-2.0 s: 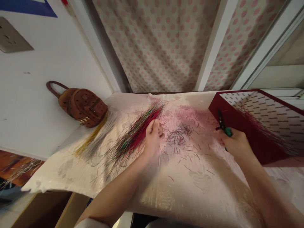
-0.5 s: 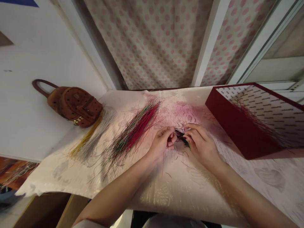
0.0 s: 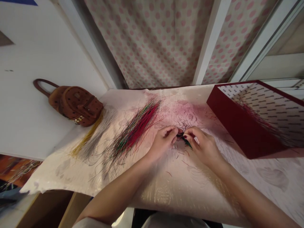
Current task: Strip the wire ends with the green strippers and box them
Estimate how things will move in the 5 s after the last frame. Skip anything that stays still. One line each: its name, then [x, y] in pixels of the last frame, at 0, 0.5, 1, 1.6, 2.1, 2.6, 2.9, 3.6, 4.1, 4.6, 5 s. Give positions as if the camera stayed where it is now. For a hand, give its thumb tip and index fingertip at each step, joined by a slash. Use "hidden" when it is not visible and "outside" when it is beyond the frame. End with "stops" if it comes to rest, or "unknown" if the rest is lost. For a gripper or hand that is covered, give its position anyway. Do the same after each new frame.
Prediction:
thin red wire: [175, 137] [179, 135] [182, 136] [183, 136] [184, 137] [181, 135] [183, 137] [180, 136] [182, 138] stops
left hand: [181, 129]/[182, 133] [179, 133]/[182, 136] [182, 134]/[185, 138] [184, 135]/[184, 141] [186, 137]/[186, 141] [184, 133]/[182, 136] [186, 137]/[185, 141] [181, 133]/[180, 139] [185, 136]/[182, 141] [185, 139]/[185, 143] [185, 136]/[184, 141]
right hand: [188, 135]/[187, 138] [187, 136]/[186, 139] [189, 135]/[188, 136] [187, 133]/[188, 138] [188, 134]/[189, 139] [188, 136]/[186, 136] [187, 134]/[188, 139] [186, 139]/[182, 132] [188, 138]/[185, 139] [187, 135]/[192, 143] [187, 135]/[188, 141]

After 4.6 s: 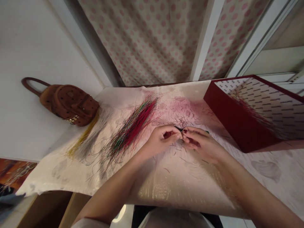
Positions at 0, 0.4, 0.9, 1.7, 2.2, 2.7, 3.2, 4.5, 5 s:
thin red wire: [181, 134] [180, 134] [180, 133] [177, 132] [178, 132] [180, 133] [182, 133] [164, 151] [162, 153]
left hand: [182, 135]/[182, 140] [181, 133]/[180, 137] [180, 133]/[180, 137] [180, 130]/[179, 135] [181, 130]/[180, 134] [181, 133]/[183, 134] [181, 134]/[184, 133] [182, 131]/[179, 132] [182, 132]/[180, 133]
right hand: [183, 132]/[188, 140] [183, 131]/[185, 137] [182, 131]/[186, 140] [184, 135]/[180, 130] [184, 135]/[182, 129] [185, 134]/[184, 134] [186, 131]/[192, 140] [187, 133]/[184, 128] [185, 133]/[184, 135]

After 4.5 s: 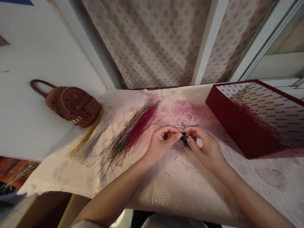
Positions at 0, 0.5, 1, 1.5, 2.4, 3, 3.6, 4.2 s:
thin red wire: [164, 155] [163, 157] [163, 156] [162, 157] [163, 156] [162, 157] [185, 135] [186, 136]
left hand: [183, 135]/[180, 136] [183, 136]/[181, 137] [183, 134]/[179, 136] [183, 135]/[180, 138] [182, 134]/[179, 136] [183, 135]/[180, 137] [184, 137]/[187, 146] [188, 137]/[187, 145]
right hand: [188, 137]/[185, 132] [186, 137]/[185, 139] [186, 139]/[183, 136] [185, 140]/[184, 138] [186, 138]/[185, 135] [186, 136]/[185, 140] [196, 127]/[201, 136] [192, 130]/[190, 139]

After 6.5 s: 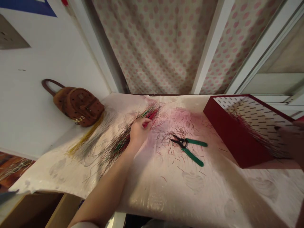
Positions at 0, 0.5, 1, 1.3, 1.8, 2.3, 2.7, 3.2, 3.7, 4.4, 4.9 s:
green-handled wire strippers: [185, 144] [185, 144] [185, 143] [185, 142] [183, 124] [179, 127] [193, 116] [190, 118] [189, 116] [195, 113] [192, 118]
thin red wire: hidden hidden hidden [157, 125] [169, 132] [167, 136] [176, 136] [176, 136] [177, 136] [180, 145] [178, 144]
left hand: [151, 123]/[153, 123] [156, 131]/[156, 131] [155, 128]/[156, 127] [159, 126]/[162, 126] [169, 129]/[167, 134] [171, 132]/[170, 137] [175, 134]/[173, 140] [176, 134]/[174, 142] [177, 135]/[179, 141] [180, 144]/[182, 156] [179, 144]/[182, 156]

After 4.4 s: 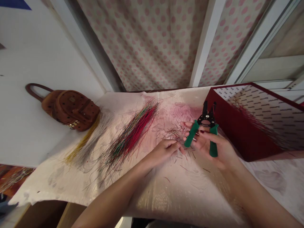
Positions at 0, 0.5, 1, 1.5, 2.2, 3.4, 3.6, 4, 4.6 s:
green-handled wire strippers: [206, 125] [202, 125] [197, 128] [198, 128] [178, 144] [180, 144] [180, 144] [184, 142] [183, 142]
thin red wire: [182, 144] [180, 143] [176, 134] [174, 131] [167, 129] [167, 130] [167, 130] [166, 129] [162, 128]
left hand: [182, 143]/[185, 155] [180, 142]/[184, 155] [178, 139]/[181, 141] [172, 131]/[173, 137] [166, 129]/[165, 136] [166, 131]/[164, 139] [166, 130]/[165, 138] [167, 129]/[162, 140] [162, 124]/[162, 136]
right hand: [199, 130]/[196, 126] [196, 131]/[193, 126] [192, 132]/[191, 130] [192, 134]/[188, 131] [174, 150]/[170, 153] [174, 149]/[177, 155] [176, 149]/[182, 157] [183, 146]/[182, 147] [184, 147]/[184, 149]

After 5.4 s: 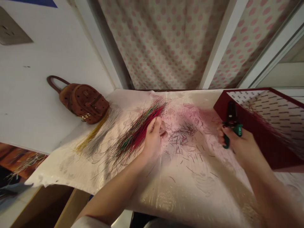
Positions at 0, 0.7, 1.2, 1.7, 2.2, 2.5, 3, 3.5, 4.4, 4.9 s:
green-handled wire strippers: [232, 124] [217, 127] [205, 131] [209, 130] [210, 130] [206, 131] [212, 130] [194, 140] [188, 145] [189, 144]
thin red wire: [161, 130] [181, 138] [184, 134] [185, 136] [186, 137] [186, 137] [189, 137] [175, 129] stops
left hand: [161, 116]/[160, 129] [184, 133]/[184, 141] [184, 134]/[184, 145] [182, 135]/[181, 148] [183, 138]/[182, 150] [186, 137]/[185, 151] [187, 139]/[189, 144] [175, 127]/[175, 135] [177, 130]/[173, 139] [177, 130]/[173, 140]
right hand: [219, 128]/[221, 130] [212, 126]/[209, 125] [199, 131]/[194, 133] [205, 131]/[198, 128] [206, 130]/[201, 128] [202, 132]/[198, 130] [206, 131]/[200, 127] [189, 143]/[185, 142] [182, 148]/[182, 152] [184, 147]/[191, 158]

